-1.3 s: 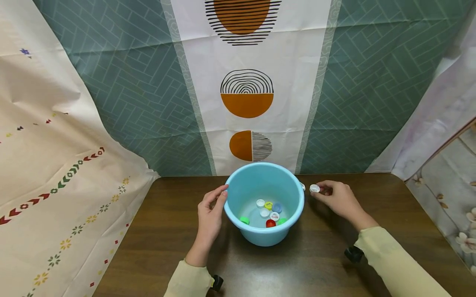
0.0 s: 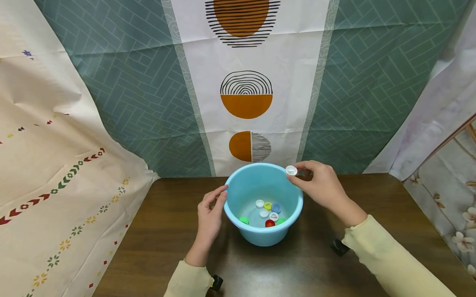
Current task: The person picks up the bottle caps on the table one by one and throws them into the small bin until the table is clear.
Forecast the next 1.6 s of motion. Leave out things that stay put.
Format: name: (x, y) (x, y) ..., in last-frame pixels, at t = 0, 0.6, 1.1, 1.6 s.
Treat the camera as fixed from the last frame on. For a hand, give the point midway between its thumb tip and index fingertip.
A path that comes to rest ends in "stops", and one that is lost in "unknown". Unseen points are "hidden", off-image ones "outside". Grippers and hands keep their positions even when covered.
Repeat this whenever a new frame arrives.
white bottle cap: (291, 171) (262, 184) (253, 191) (250, 198)
right hand: (289, 174) (259, 188) (250, 195) (247, 199)

